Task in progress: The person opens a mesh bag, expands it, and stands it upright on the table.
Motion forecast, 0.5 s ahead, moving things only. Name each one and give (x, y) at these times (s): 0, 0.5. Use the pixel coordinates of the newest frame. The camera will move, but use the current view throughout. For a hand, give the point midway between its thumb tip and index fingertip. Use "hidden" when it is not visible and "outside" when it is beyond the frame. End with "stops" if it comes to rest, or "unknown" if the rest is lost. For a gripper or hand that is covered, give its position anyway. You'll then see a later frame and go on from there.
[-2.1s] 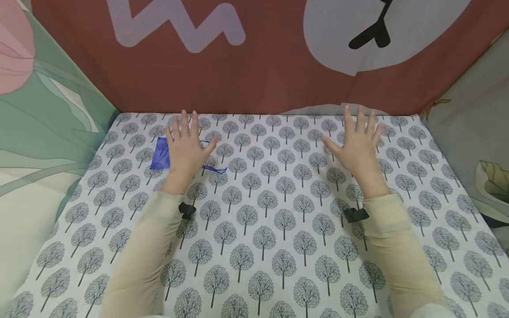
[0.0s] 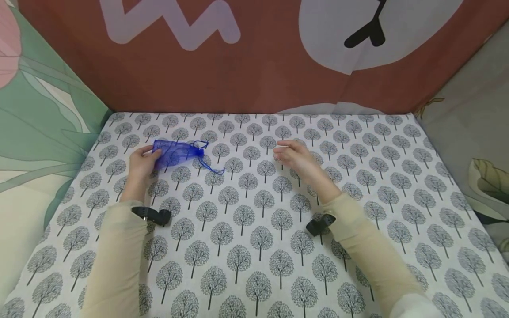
blue mesh drawstring bag: (174, 154) (185, 149)
left hand: (156, 147) (170, 142)
right hand: (281, 146) (266, 148)

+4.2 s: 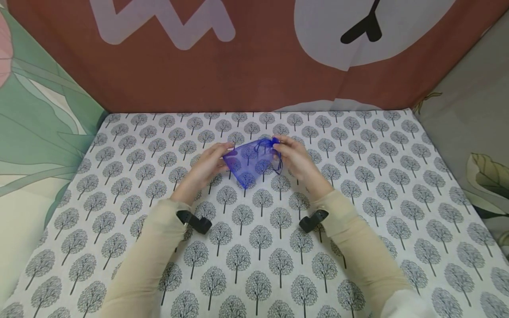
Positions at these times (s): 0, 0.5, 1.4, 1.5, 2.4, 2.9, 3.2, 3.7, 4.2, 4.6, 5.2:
blue mesh drawstring bag: (251, 160) (253, 172) (257, 175) (256, 174) (259, 169) (259, 169) (260, 169) (261, 169) stops
left hand: (233, 145) (246, 152) (253, 158) (252, 157) (251, 154) (254, 154) (255, 152) (257, 150) (260, 150) stops
right hand: (276, 142) (272, 145) (272, 145) (274, 144) (275, 149) stops

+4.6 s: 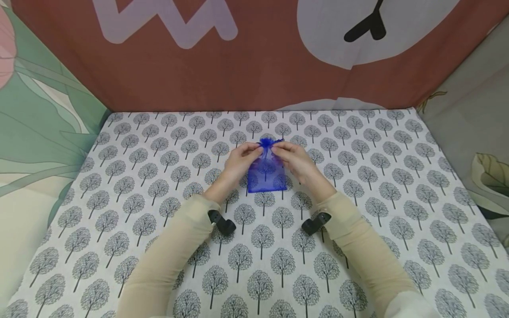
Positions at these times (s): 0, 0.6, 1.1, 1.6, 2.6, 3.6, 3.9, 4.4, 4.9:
left hand: (264, 148) (265, 148) (265, 149) (263, 148) (259, 146) (257, 143) (258, 144) (256, 144) (252, 144)
right hand: (274, 148) (275, 147) (275, 146) (276, 146) (280, 144) stops

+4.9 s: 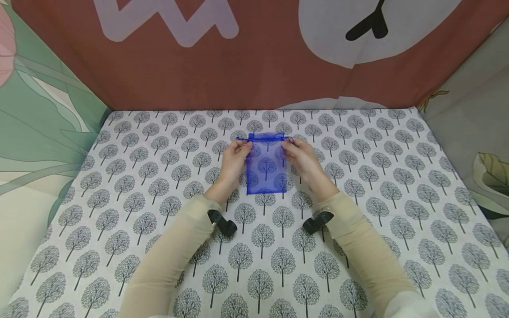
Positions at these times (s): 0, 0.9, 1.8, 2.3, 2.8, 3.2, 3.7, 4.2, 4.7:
blue mesh drawstring bag: (266, 164) (267, 163) (269, 160) (267, 161) (273, 161) (275, 160) (268, 152) (267, 147) (274, 152)
left hand: (252, 143) (253, 141) (253, 139) (253, 140) (260, 151) (262, 162) (257, 153) (257, 150) (261, 155)
right hand: (284, 143) (288, 141) (289, 138) (289, 140) (292, 137) (293, 136) (286, 142) (284, 151) (290, 145)

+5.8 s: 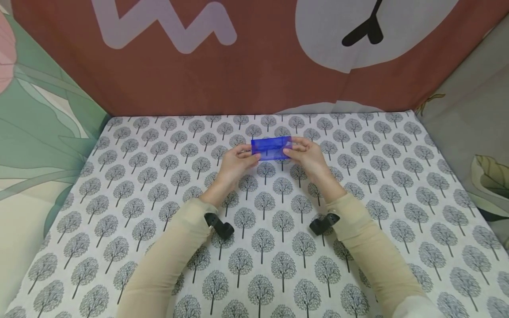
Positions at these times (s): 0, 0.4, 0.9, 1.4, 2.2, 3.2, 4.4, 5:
right hand: (289, 145) (289, 143) (289, 142) (286, 142) (282, 144) (280, 145) (278, 150) (284, 145)

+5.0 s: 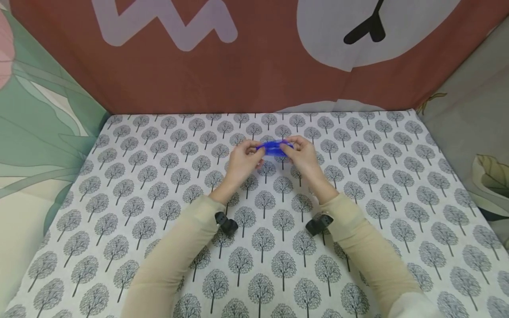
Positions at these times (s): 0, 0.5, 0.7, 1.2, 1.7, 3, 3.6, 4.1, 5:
blue mesh drawstring bag: (274, 148) (272, 147) (271, 148) (269, 149) (269, 144) (271, 139) (272, 131) (269, 123) (266, 129)
left hand: (267, 148) (263, 148) (262, 148) (257, 147) (261, 145) (257, 142) (262, 145) stops

